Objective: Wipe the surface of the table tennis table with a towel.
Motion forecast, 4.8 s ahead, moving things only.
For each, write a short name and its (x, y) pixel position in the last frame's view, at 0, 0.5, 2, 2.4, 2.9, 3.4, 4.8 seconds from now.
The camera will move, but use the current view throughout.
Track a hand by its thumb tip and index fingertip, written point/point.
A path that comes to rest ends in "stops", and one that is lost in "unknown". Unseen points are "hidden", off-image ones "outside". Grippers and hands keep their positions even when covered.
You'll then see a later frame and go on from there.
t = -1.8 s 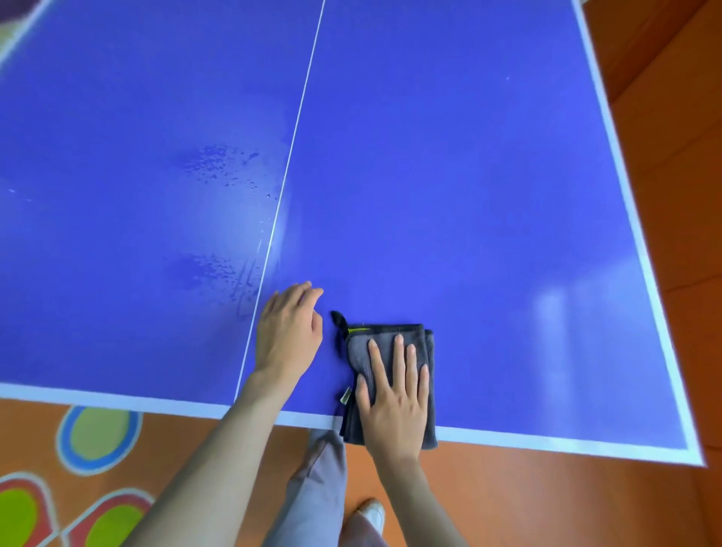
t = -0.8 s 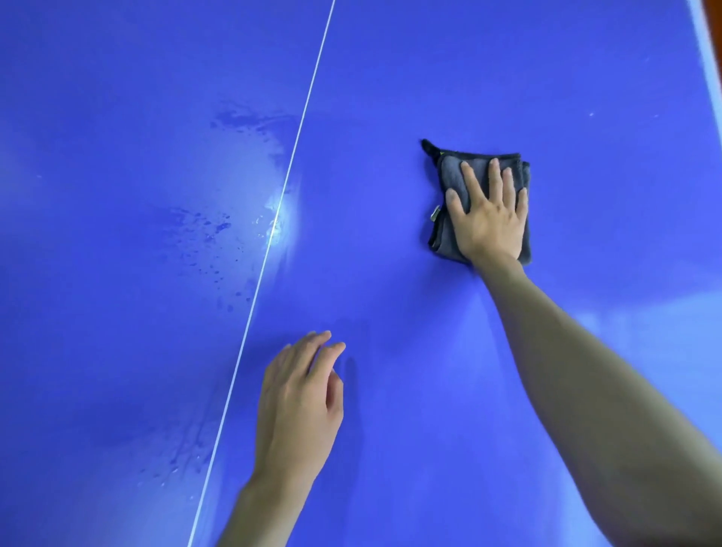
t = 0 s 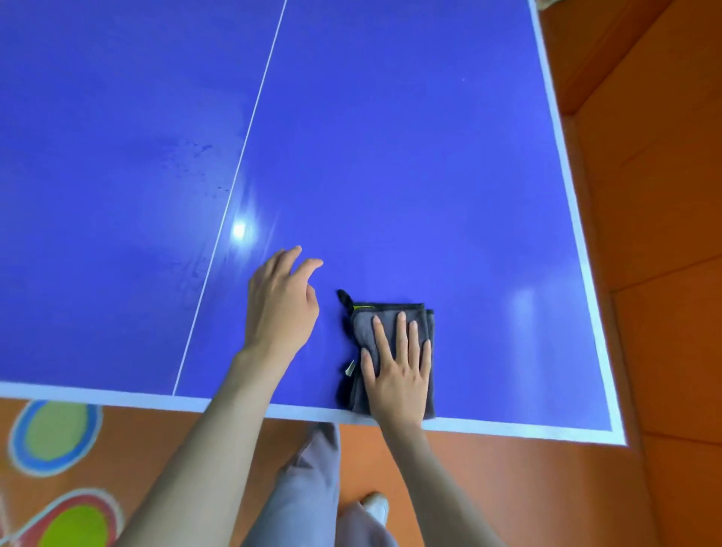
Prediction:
folded gray towel with black trim: (390, 359) (404, 281) (436, 327) (447, 374) (457, 203) (466, 119) (508, 318)
left hand: (296, 288)/(312, 265) (323, 276)/(342, 254) (370, 307)/(375, 289) (385, 318)/(392, 298) (384, 231)/(390, 213) (386, 207)/(393, 190) (446, 294)/(454, 273)
right hand: (369, 353)/(383, 321) (383, 275)/(396, 248) (416, 322)/(425, 293) (424, 366)/(437, 331) (438, 194)/(449, 173) (445, 112)/(455, 96) (488, 308)/(501, 280)

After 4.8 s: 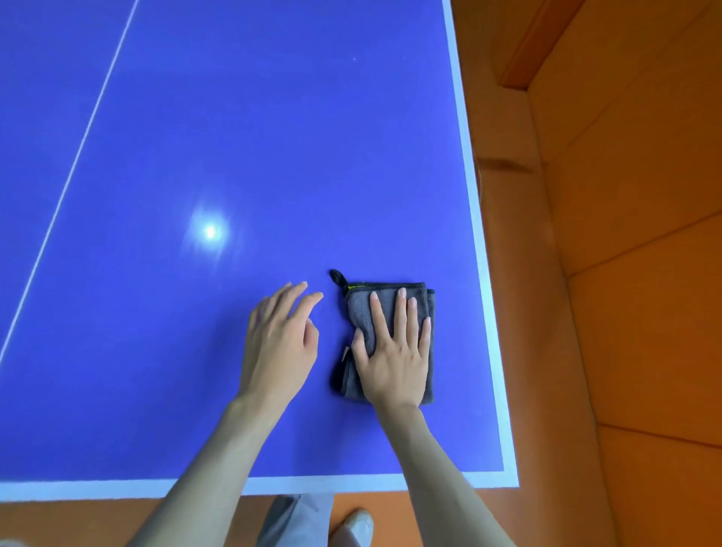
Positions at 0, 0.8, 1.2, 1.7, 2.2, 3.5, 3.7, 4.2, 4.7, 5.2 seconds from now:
folded gray towel with black trim: (388, 342) (426, 111) (436, 123) (453, 265) (471, 425) (657, 419) outside (709, 225) (607, 71) (510, 0)
left hand: (300, 325)/(311, 298) (301, 199)/(313, 177) (301, 205)/(315, 184) (335, 297)/(351, 275) (349, 438)/(383, 403) (536, 311)/(557, 294) (609, 295)/(621, 272) (601, 216)/(607, 194) (505, 82)/(503, 73) (452, 46)/(439, 41)
right hand: (365, 332)/(381, 298) (402, 101)/(421, 84) (420, 116)/(430, 95) (434, 257)/(444, 232) (462, 428)/(458, 388) (655, 410)/(655, 370) outside (699, 219)/(694, 185) (599, 74)/(597, 35) (501, 14)/outside

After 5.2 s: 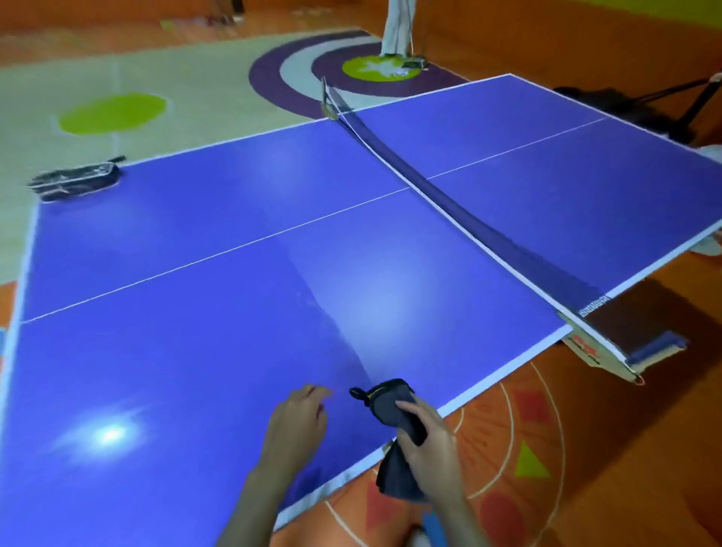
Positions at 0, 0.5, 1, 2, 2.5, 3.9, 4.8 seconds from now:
folded gray towel with black trim: (403, 435) (388, 371) (342, 308) (296, 247) (319, 291) stops
left hand: (316, 410)/(328, 397) (316, 372)/(321, 360) (290, 332)/(293, 317) (283, 287)/(274, 266) (273, 290)/(262, 268) (333, 324)/(329, 311) (278, 309)/(275, 298)
right hand: (399, 435)/(395, 406) (385, 369)/(377, 349) (341, 309)/(328, 297) (281, 247)/(281, 239) (306, 285)/(308, 288) (330, 274)/(327, 272) (308, 298)/(306, 283)

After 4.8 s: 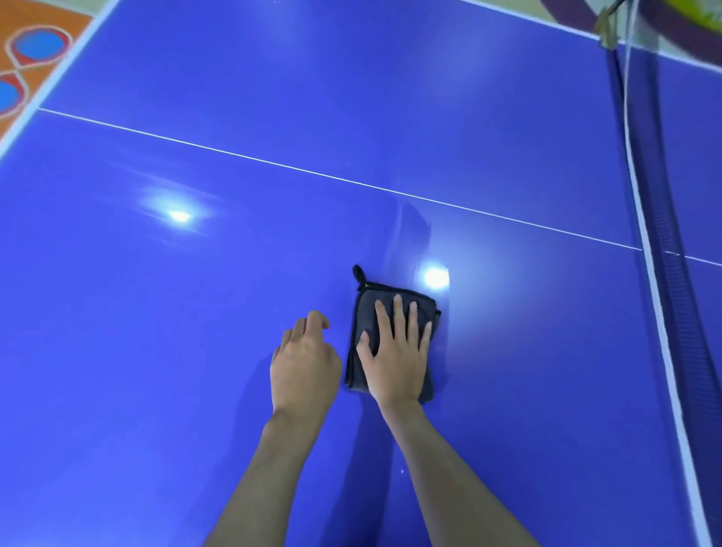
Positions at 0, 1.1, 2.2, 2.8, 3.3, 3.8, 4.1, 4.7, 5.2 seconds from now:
folded gray towel with black trim: (393, 342) (413, 309) (456, 230) (459, 361) (472, 383) (503, 244) (507, 262) (533, 465) (559, 313)
left hand: (312, 349)/(321, 325) (341, 346)/(347, 325) (373, 299)/(387, 292) (378, 378)/(393, 371) (407, 394)/(424, 386) (440, 357)/(449, 351) (453, 366)/(464, 362) (457, 436)/(472, 416) (509, 380)/(524, 365)
right hand: (371, 335)/(384, 306) (396, 299)/(405, 275) (439, 219)/(448, 199) (438, 350)/(452, 322) (449, 369)/(466, 339) (487, 235)/(493, 214) (492, 254)/(497, 234) (511, 449)/(526, 415) (542, 301)/(553, 276)

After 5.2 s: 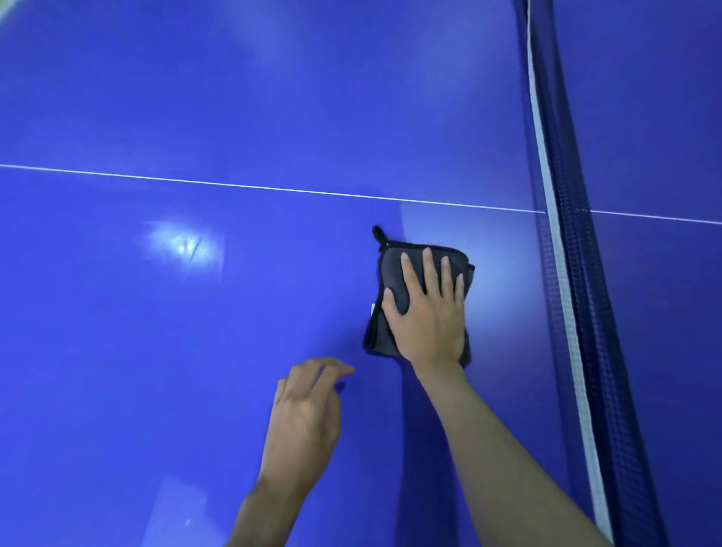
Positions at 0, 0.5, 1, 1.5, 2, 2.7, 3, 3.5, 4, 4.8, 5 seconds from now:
folded gray towel with black trim: (421, 302) (435, 239) (451, 444) (487, 436) (512, 247) (520, 372) (528, 406) (540, 267) (534, 291) outside outside
left hand: (323, 394)/(348, 372) (350, 383)/(371, 365) (339, 452)/(359, 430) (386, 439)/(403, 420) (425, 375)/(438, 360) (424, 436)/(443, 426) (425, 446)/(448, 436) (446, 387)/(462, 382) (440, 418)/(454, 410) outside outside
right hand: (395, 289)/(412, 257) (411, 233)/(421, 207) (422, 429)/(442, 387) (455, 421)/(475, 377) (484, 236)/(496, 209) (497, 364)/(506, 327) (504, 397)/(511, 353) (518, 261)/(522, 232) (509, 283)/(514, 255) outside outside

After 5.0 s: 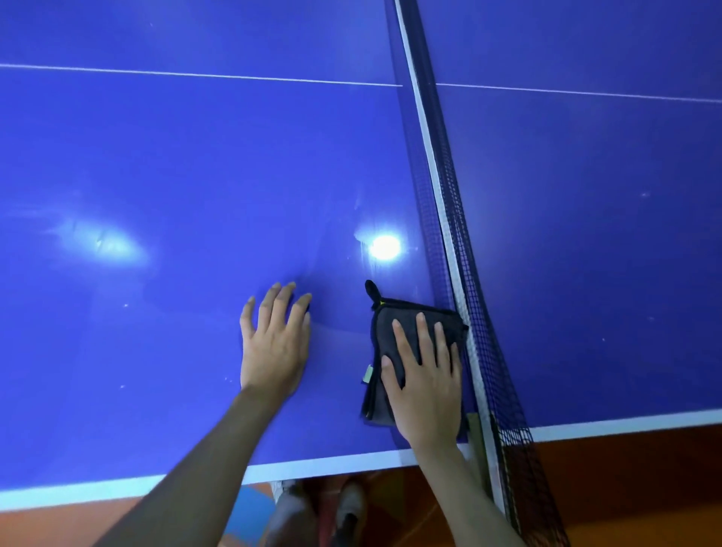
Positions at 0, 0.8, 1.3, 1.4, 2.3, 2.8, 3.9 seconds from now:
folded gray towel with black trim: (415, 365) (387, 276) (368, 222) (366, 246) (339, 340) (326, 221) (239, 297)
left hand: (297, 318)/(296, 301) (302, 318)/(296, 294) (304, 318)/(299, 291) (303, 316)/(298, 289) (191, 316)/(192, 299) (200, 317)/(199, 295) (103, 325)/(102, 301)
right hand: (391, 357)/(404, 322) (362, 269)/(375, 239) (343, 215)/(355, 191) (341, 239)/(353, 214) (309, 329)/(327, 293) (296, 212)/(310, 186) (208, 290)/(223, 255)

